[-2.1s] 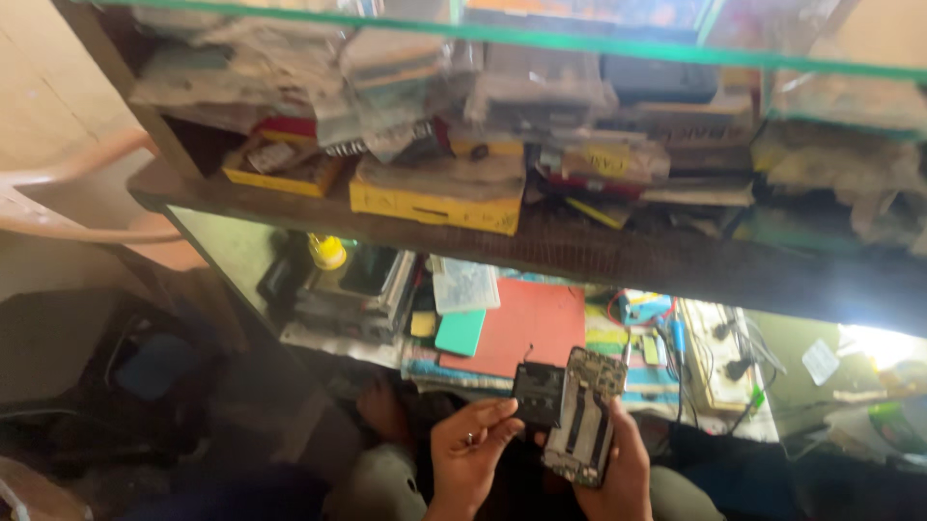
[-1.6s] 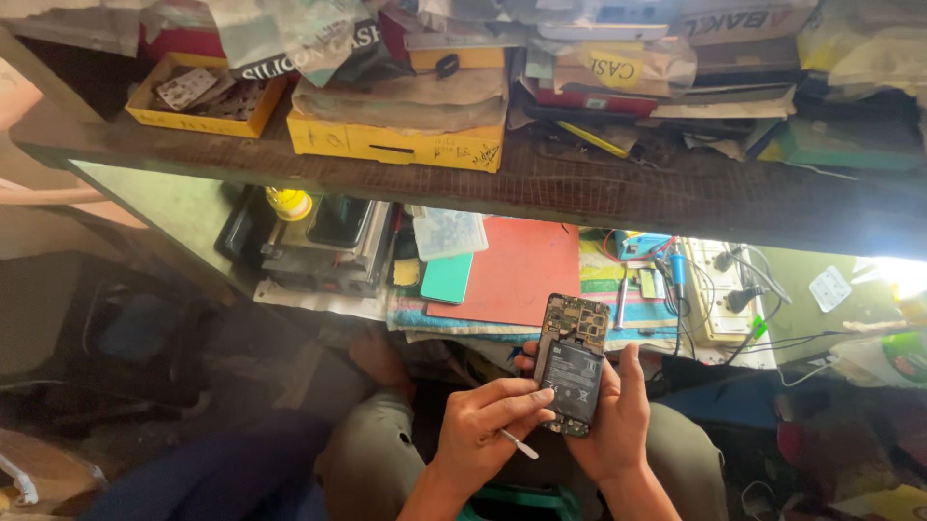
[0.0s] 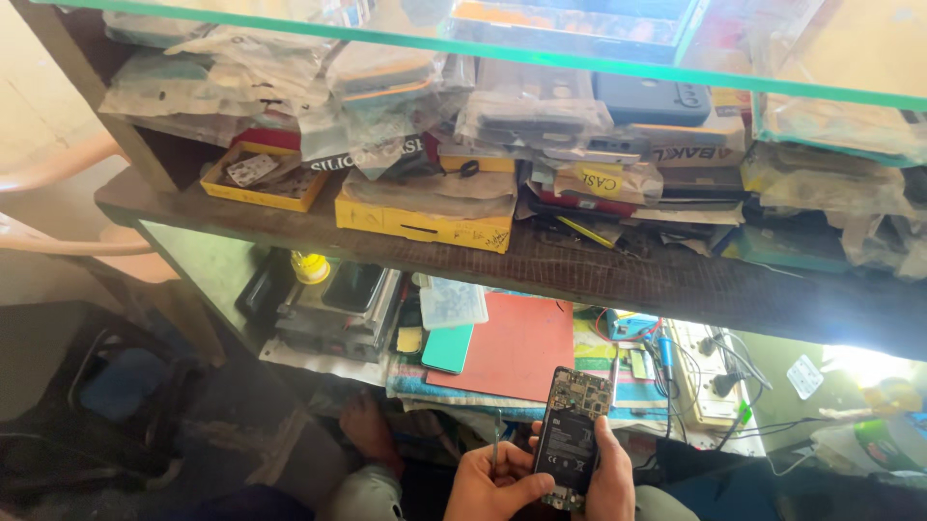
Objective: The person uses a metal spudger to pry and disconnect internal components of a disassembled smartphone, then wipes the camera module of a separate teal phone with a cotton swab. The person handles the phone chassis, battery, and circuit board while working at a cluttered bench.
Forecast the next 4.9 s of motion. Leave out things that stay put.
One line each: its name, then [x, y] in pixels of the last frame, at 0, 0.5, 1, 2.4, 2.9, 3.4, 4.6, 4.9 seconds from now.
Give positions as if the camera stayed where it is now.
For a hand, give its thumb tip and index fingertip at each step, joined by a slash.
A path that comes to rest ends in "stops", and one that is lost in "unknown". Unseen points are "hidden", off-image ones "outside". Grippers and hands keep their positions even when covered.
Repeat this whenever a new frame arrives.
opened black smartphone: [571, 437] [567, 430] [563, 427] [552, 415] [542, 413] [553, 429] [560, 436] [561, 440]
black phone battery: [566, 450] [562, 444] [559, 441] [552, 422] [541, 423] [550, 444] [557, 451] [557, 455]
double-ended metal spudger: [494, 463] [490, 452] [493, 462] [483, 462] [476, 453] [479, 464] [486, 460] [479, 456]
left hand: [546, 481]/[536, 472] [539, 466]/[533, 460] [537, 462]/[531, 460] [514, 449]/[523, 466] [510, 439]/[519, 458] [523, 466]/[523, 466] [535, 476]/[526, 472] [534, 483]/[526, 474]
right hand: [607, 422]/[559, 415] [559, 428]/[554, 413] [561, 431]/[553, 407] [567, 453]/[565, 397] [555, 453]/[559, 391] [574, 435]/[566, 406] [561, 431]/[553, 410] [561, 432]/[552, 413]

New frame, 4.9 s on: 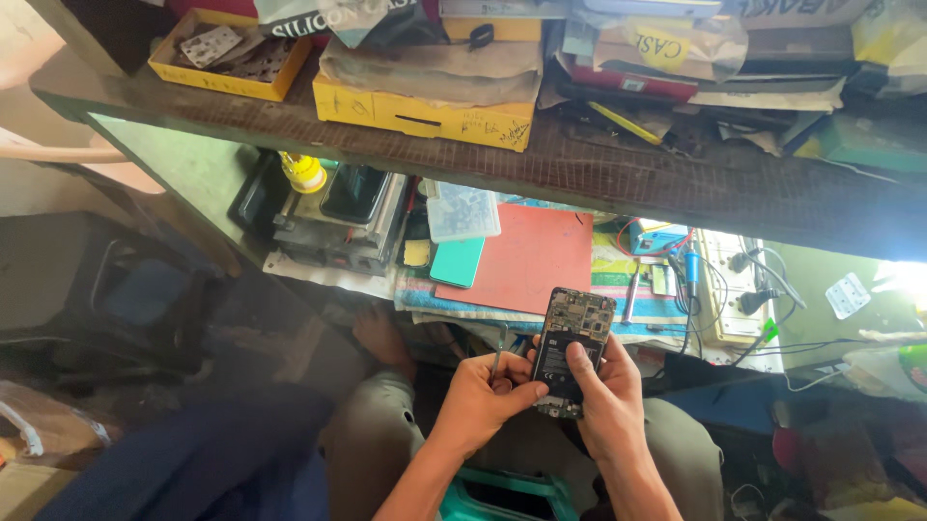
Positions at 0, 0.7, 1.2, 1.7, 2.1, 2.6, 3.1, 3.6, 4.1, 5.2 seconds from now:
opened black smartphone: [572, 352] [543, 360] [535, 367] stops
black phone battery: [568, 366] [545, 378] [533, 387] stops
double-ended metal spudger: [487, 365] [470, 357] [473, 355] [477, 366] [474, 373] [474, 404] [477, 389] [477, 387] [477, 382] [478, 371]
left hand: [543, 391]/[534, 382] [517, 353]/[512, 342] [524, 357]/[523, 345] [525, 361]/[522, 348] [530, 367]/[521, 350] [537, 376]/[518, 352] [537, 369]/[519, 355] [535, 366]/[521, 354] [532, 364]/[522, 355] [525, 356]/[524, 349]
right hand: [573, 345]/[564, 325] [538, 366]/[541, 343] [535, 365]/[535, 341] [541, 367]/[541, 344] [543, 369]/[543, 344] [550, 377]/[546, 355] [552, 371]/[549, 343] [549, 367]/[544, 349] [546, 366]/[542, 342] [545, 350]/[535, 335]

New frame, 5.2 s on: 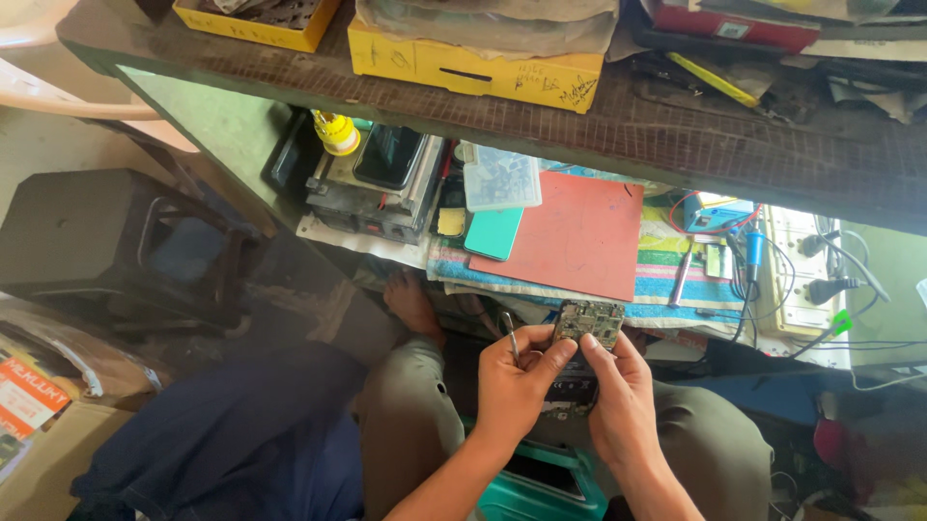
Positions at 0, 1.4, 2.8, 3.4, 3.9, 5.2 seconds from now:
double-ended metal spudger: [516, 356] [521, 352] [525, 353] [527, 344] [526, 336] [525, 327]
right hand: [591, 339]/[579, 321] [601, 338]/[588, 326] [604, 345]/[591, 328] [601, 337]/[593, 318] [608, 331]/[594, 313] [600, 328]/[593, 315]

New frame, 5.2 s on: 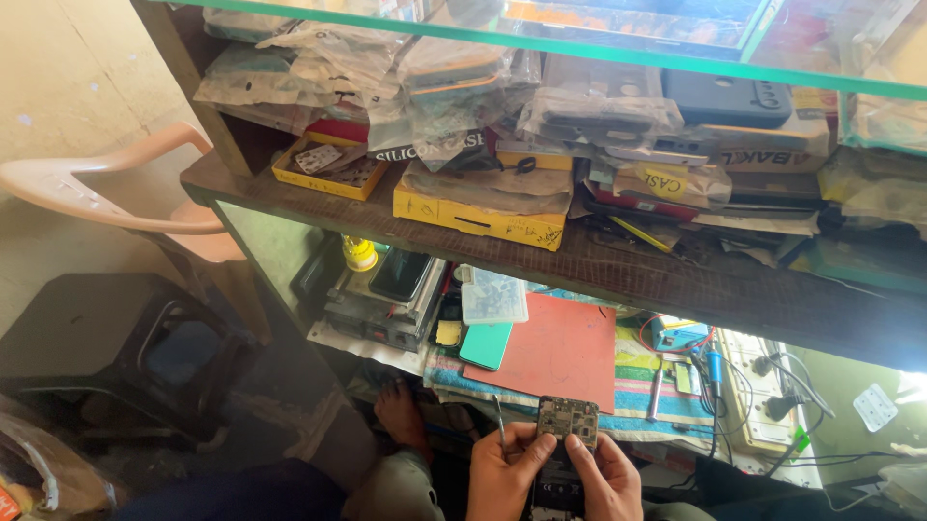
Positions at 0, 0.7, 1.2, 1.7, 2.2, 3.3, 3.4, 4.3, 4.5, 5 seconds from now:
opened black smartphone: [562, 462] [567, 464] [572, 463] [591, 454] [585, 447] [575, 451] [572, 453] [590, 484] [589, 492] [598, 511]
black phone battery: [559, 480] [563, 484] [568, 483] [586, 469] [580, 460] [572, 467] [569, 468] [593, 500] [595, 504] hidden
double-ended metal spudger: [503, 436] [507, 440] [509, 443] [518, 444] [515, 443] [452, 468] [450, 462] [525, 467] [528, 471] [534, 479]
left hand: [550, 439]/[551, 435] [553, 445]/[553, 440] [554, 444]/[555, 443] [562, 449]/[559, 456] [559, 448]/[556, 456] [417, 446]/[482, 426] [424, 447]/[477, 424] [547, 491]/[545, 453] [549, 498]/[549, 459] [558, 504]/[559, 464]
right hand: [574, 442]/[567, 429] [579, 444]/[570, 423] [584, 442]/[576, 422] [608, 431]/[599, 416] [595, 437]/[588, 415] [587, 446]/[566, 426] [583, 448]/[563, 427] [608, 500]/[608, 418] [614, 503]/[591, 422] [614, 507]/[567, 440]

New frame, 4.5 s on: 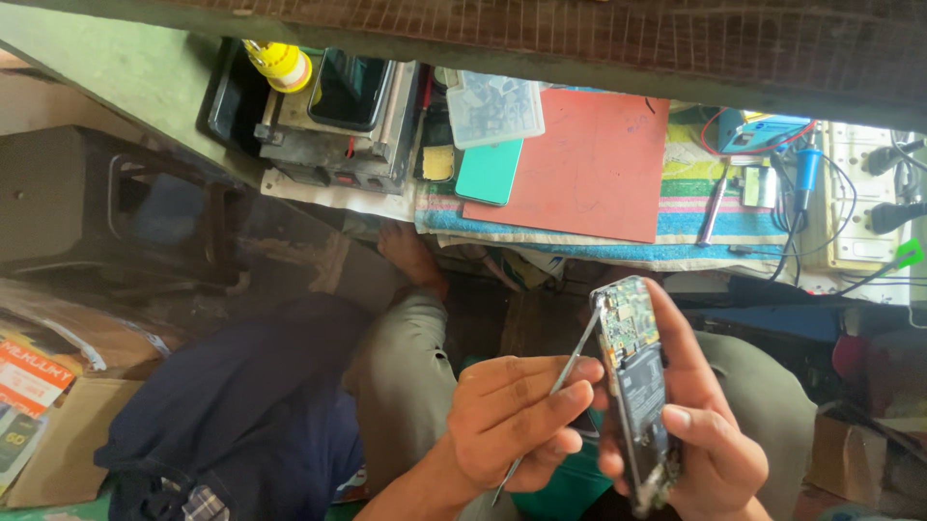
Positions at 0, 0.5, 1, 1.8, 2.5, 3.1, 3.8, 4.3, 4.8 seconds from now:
opened black smartphone: [636, 394] [646, 405] [659, 411] [616, 406] [589, 390] [605, 407] [608, 411] stops
double-ended metal spudger: [550, 398] [561, 407] [528, 338] [560, 348] [544, 330] [565, 344] [569, 350] [574, 352] [578, 357]
left hand: [584, 434]/[584, 384] [597, 441]/[599, 384] [582, 404]/[545, 301] [624, 464]/[572, 305] [602, 431]/[567, 281] [618, 465]/[584, 301] [625, 471]/[590, 304] [633, 471]/[595, 308] [636, 466]/[597, 310]
right hand: [676, 419]/[641, 291] [671, 412]/[602, 307] [716, 401]/[611, 307] [632, 385]/[641, 307] [617, 410]/[617, 319] [633, 422]/[620, 333] [637, 423]/[620, 338] [644, 425]/[623, 345] [641, 426]/[623, 347]

